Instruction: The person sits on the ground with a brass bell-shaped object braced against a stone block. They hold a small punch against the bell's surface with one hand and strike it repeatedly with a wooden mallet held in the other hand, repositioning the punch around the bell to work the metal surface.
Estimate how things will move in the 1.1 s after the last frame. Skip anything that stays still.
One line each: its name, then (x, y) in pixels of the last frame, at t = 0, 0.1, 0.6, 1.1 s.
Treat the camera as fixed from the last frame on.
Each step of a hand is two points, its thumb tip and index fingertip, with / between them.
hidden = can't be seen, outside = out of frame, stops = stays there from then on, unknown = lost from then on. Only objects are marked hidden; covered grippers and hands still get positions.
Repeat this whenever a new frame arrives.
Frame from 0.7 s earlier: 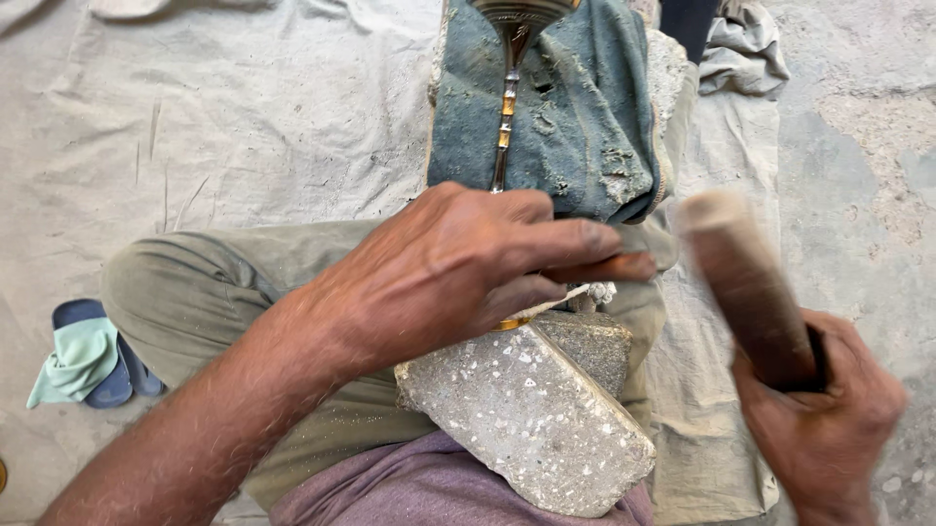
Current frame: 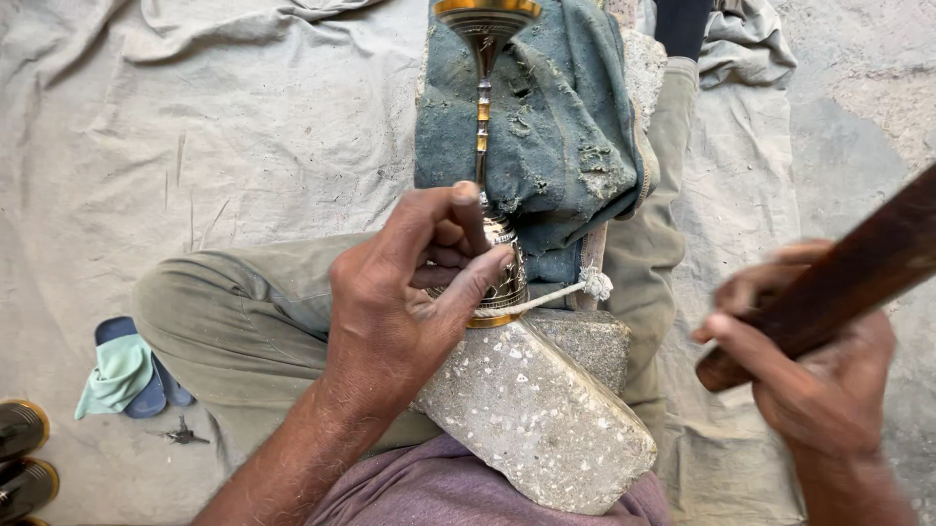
dark wooden mallet stick: (834, 278) (837, 169) (610, 149) (684, 93)
small brown punch: (472, 226) (468, 228) (489, 240) (485, 229)
right hand: (708, 321)/(741, 276) (706, 310)/(732, 266) (799, 243)/(793, 158) (796, 229)/(822, 143)

